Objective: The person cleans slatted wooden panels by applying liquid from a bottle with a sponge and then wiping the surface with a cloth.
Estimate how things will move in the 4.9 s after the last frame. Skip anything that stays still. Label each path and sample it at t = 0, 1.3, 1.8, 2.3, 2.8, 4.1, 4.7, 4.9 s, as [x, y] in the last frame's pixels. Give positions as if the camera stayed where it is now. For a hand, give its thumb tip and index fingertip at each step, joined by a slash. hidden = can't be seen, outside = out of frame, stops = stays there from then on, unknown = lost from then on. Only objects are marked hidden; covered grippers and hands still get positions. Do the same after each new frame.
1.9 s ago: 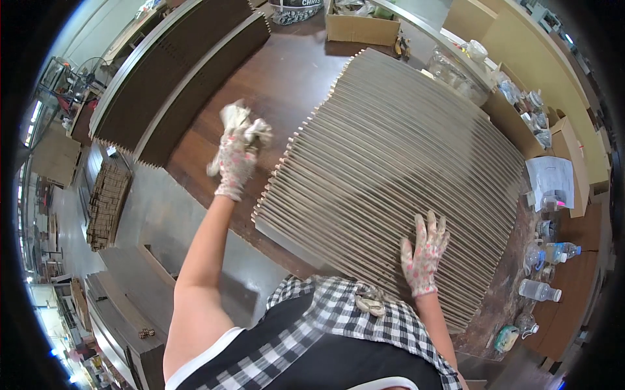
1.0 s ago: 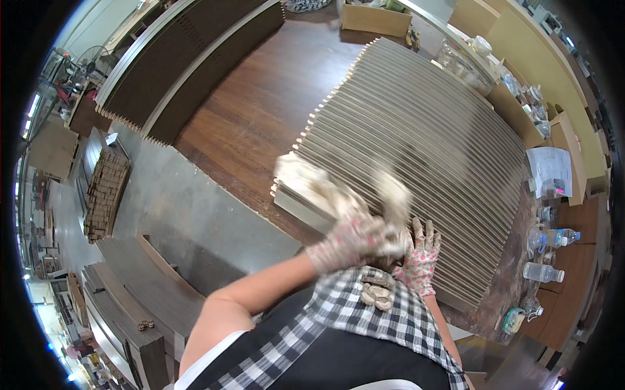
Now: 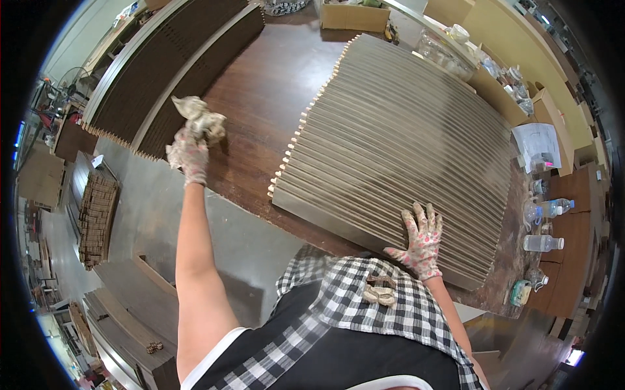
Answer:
cream wiping cloth: [199, 121] [185, 131] stops
batch of slatted wooden panels: [398, 156] [418, 147] [415, 147] [413, 156] [416, 159] [390, 176] [363, 183] [361, 175]
left hand: [200, 144]/[188, 127] [347, 202]/[356, 177] [424, 93]/[428, 81] [438, 83]/[433, 79] [442, 84]/[434, 80] [395, 90]/[384, 91] [319, 95]/[308, 97] [293, 98]/[282, 101]
right hand: [383, 248]/[404, 210] [402, 235]/[391, 235] [386, 241]/[384, 240] [392, 245]/[386, 248] [386, 256]/[379, 263] [400, 277]/[388, 288] [430, 250]/[417, 262] [441, 223]/[431, 234]

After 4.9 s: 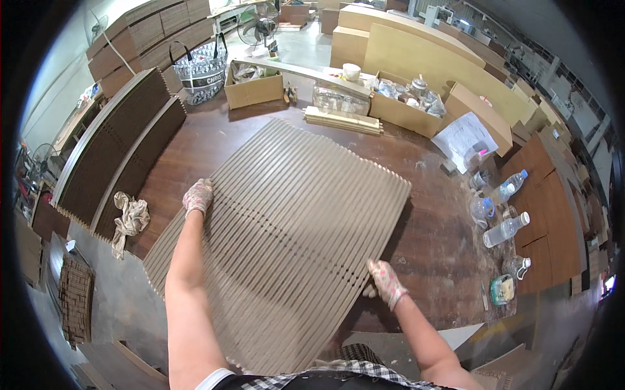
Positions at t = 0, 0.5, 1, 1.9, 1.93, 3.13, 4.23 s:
batch of slatted wooden panels: [285, 237] [278, 229] [278, 234] [318, 225] [320, 223] [334, 192] [334, 194]
left hand: [209, 179]/[204, 184] [188, 202]/[180, 210] [182, 251]/[177, 261] [277, 292]/[275, 300] [284, 291]/[281, 299] [335, 301]/[343, 315] [341, 278]/[357, 290]
right hand: [367, 259]/[364, 273] [355, 202]/[360, 213] [335, 173]/[341, 178] [330, 137]/[345, 129] [333, 136]/[348, 128] [318, 126]/[328, 123] [399, 185]/[403, 177]

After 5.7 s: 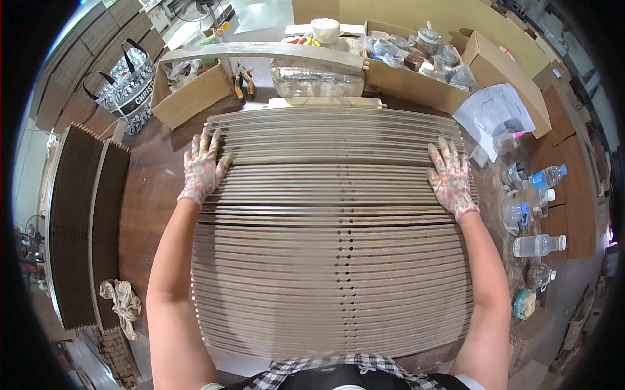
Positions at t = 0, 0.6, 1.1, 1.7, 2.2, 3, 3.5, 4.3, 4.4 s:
batch of slatted wooden panels: [332, 224] [333, 226] [335, 225] [330, 237] [330, 245] [329, 252] [329, 253] [324, 253] [329, 250]
left hand: [229, 156]/[216, 131] [203, 195]/[199, 174] [205, 195]/[203, 180] [217, 220]/[199, 188] [221, 243]/[204, 212] [197, 270]/[193, 254] [196, 290]/[195, 274] [205, 258]/[190, 240] [200, 248]/[186, 233]
right hand: [432, 172]/[432, 146] [468, 203]/[474, 181] [470, 208]/[477, 189] [448, 228]/[457, 199] [418, 247]/[421, 218] [477, 265]/[481, 246] [471, 280]/[476, 262] [452, 254]/[464, 231] [485, 245]/[495, 231]

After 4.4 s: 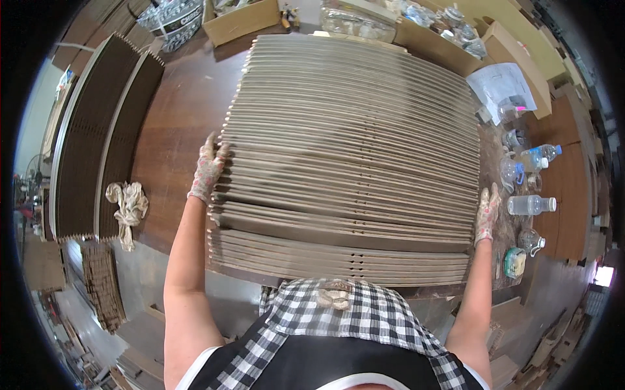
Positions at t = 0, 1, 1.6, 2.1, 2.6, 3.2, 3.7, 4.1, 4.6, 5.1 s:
batch of slatted wooden panels: [350, 154] [346, 152] [352, 154] [351, 155] [348, 160] [341, 162] [344, 163] [347, 165] [362, 175] [359, 166]
left hand: [225, 145]/[213, 133] [225, 118]/[222, 109] [219, 156]/[219, 146] [224, 154]/[222, 147] [218, 209]/[210, 183] [199, 226]/[195, 210] [212, 216]/[211, 209] [201, 211]/[195, 202] [204, 200]/[208, 181] [192, 196]/[199, 181]
right hand: [483, 188]/[492, 181] [468, 149]/[468, 145] [479, 197]/[477, 190] [471, 192]/[469, 191] [464, 229]/[469, 220] [478, 251]/[477, 242] [475, 238]/[468, 235] [482, 242]/[477, 239] [477, 254]/[473, 241] [476, 238]/[471, 230]

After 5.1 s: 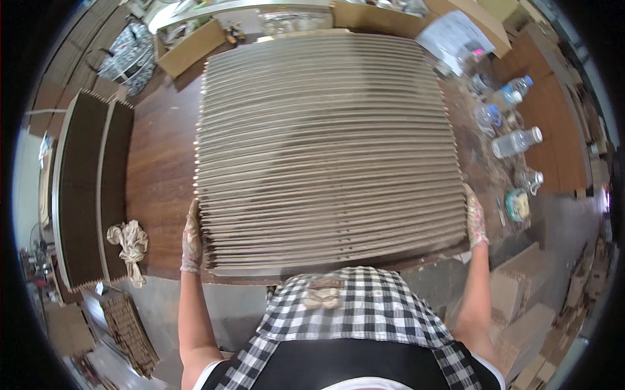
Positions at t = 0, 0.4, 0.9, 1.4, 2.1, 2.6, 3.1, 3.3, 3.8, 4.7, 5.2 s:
batch of slatted wooden panels: [327, 148] [324, 142] [325, 140] [325, 141] [306, 138] [312, 136] [327, 142] stops
left hand: [184, 218]/[189, 203] [196, 174]/[198, 165] [204, 180]/[198, 169] [206, 181]/[198, 170] [287, 269]/[280, 238] [297, 272]/[299, 255] [287, 264]/[281, 248] [280, 264]/[279, 252] [274, 255]/[261, 244] [291, 254]/[290, 230] [308, 245]/[311, 222]
right hand: [470, 190]/[464, 184] [457, 154]/[458, 145] [338, 94]/[350, 70] [320, 66]/[332, 47] [329, 125]/[330, 91] [343, 174]/[342, 144] [428, 79]/[441, 76] [420, 80]/[432, 76] [434, 86]/[443, 75] [524, 185]/[532, 178] [521, 196]/[524, 190]

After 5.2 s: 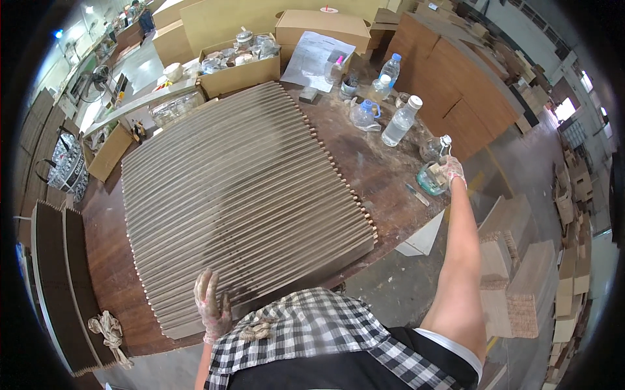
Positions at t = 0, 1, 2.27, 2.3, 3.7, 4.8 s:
gray and cream sponge: [437, 174] [234, 238] [234, 262] [234, 262] [240, 260] [241, 259]
left hand: [224, 295]/[215, 275] [250, 260]/[220, 231] [235, 272]/[228, 257] [235, 272]/[228, 257] [228, 270]/[227, 261] [228, 271]/[219, 250]
right hand: [437, 168]/[440, 160] [249, 244]/[248, 217] [241, 270]/[236, 251] [241, 270]/[237, 251] [245, 273]/[240, 248] [258, 226]/[241, 244]

